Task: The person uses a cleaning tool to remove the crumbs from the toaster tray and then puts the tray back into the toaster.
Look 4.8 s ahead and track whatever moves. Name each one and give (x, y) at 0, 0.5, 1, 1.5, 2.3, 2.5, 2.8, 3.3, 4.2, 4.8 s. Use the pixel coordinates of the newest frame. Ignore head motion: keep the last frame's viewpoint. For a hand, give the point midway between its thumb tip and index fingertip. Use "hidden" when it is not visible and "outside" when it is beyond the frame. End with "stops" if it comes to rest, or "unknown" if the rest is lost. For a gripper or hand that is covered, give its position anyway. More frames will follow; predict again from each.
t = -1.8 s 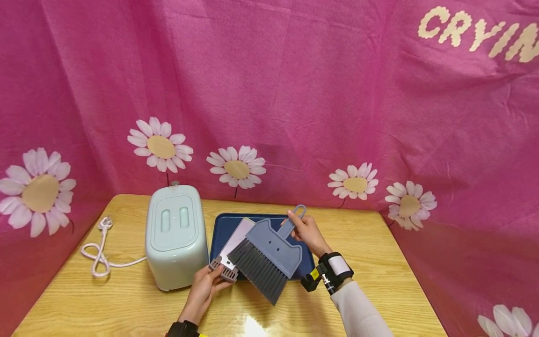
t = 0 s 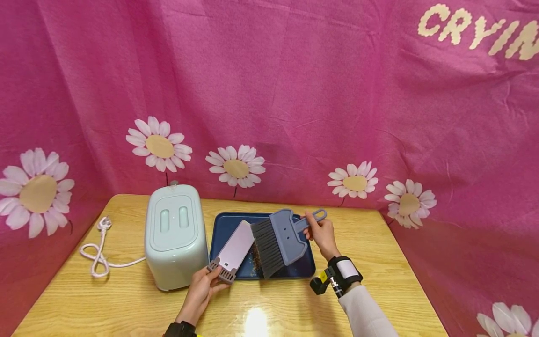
blue-gray hand brush: (285, 240) (286, 238) (290, 235) (271, 246) (274, 245) (277, 243) (281, 239) (285, 234) (290, 236) (293, 236)
silver toaster crumb tray: (233, 250) (234, 251) (234, 251) (237, 263) (240, 260) (241, 258) (242, 256) (242, 254) (239, 252) (237, 251)
right hand: (306, 212) (309, 214) (312, 212) (291, 214) (294, 215) (297, 214) (302, 213) (309, 215) (315, 218) (315, 214)

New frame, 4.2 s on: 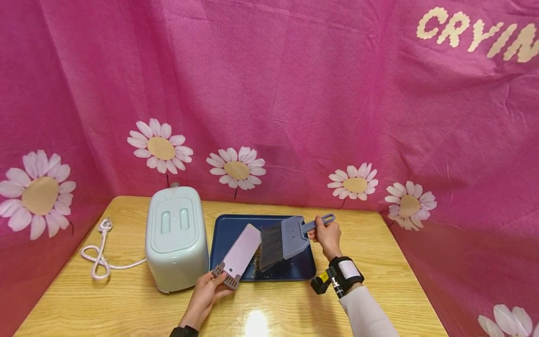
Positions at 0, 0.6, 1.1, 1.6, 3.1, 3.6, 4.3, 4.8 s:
blue-gray hand brush: (291, 238) (294, 237) (271, 253) (271, 253) (287, 239) (290, 241) (276, 257) (278, 258)
silver toaster crumb tray: (239, 254) (238, 253) (234, 263) (234, 266) (236, 254) stops
right hand: (316, 219) (315, 215) (291, 220) (289, 222) (307, 213) (309, 213) (294, 223) (295, 225)

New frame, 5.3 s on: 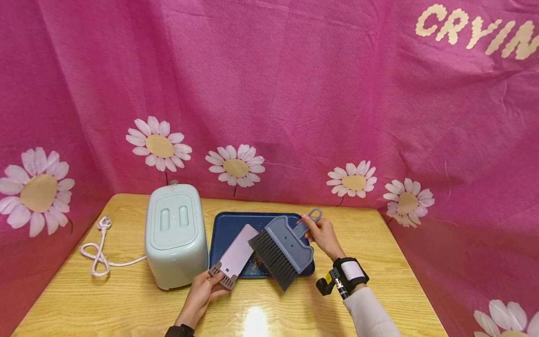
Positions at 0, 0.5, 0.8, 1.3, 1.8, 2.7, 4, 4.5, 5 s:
blue-gray hand brush: (286, 246) (289, 241) (290, 240) (294, 240) (308, 240) (354, 238) hidden hidden (342, 237)
silver toaster crumb tray: (236, 255) (236, 256) (236, 256) (237, 256) (234, 260) stops
left hand: (229, 266) (228, 267) (227, 267) (226, 268) (225, 271) (227, 276) (227, 277) (227, 278) (226, 273)
right hand: (303, 218) (306, 215) (306, 214) (310, 214) (337, 232) (368, 245) unknown

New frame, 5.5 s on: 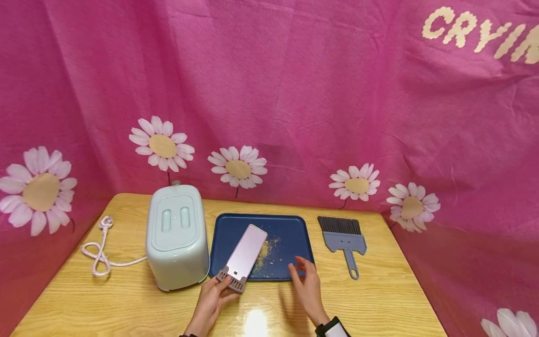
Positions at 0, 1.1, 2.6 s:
silver toaster crumb tray: (244, 256) (260, 255) (253, 255)
left hand: (236, 269) (256, 273) (267, 285)
right hand: (297, 256) (263, 270) (272, 269)

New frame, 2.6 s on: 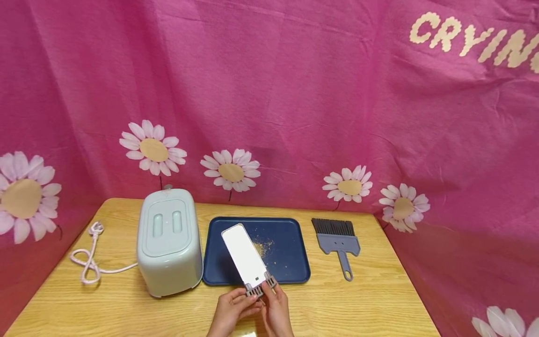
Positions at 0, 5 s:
left hand: (261, 288) (171, 252)

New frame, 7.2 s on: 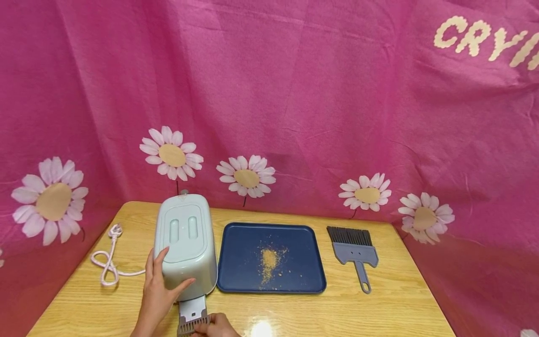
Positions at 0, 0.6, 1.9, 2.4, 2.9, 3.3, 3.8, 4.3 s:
silver toaster crumb tray: (193, 314) (192, 309) (191, 304) (192, 303) (192, 304) (191, 302) hidden hidden
right hand: (202, 321) (200, 313) (201, 300) (215, 283) (211, 278) stops

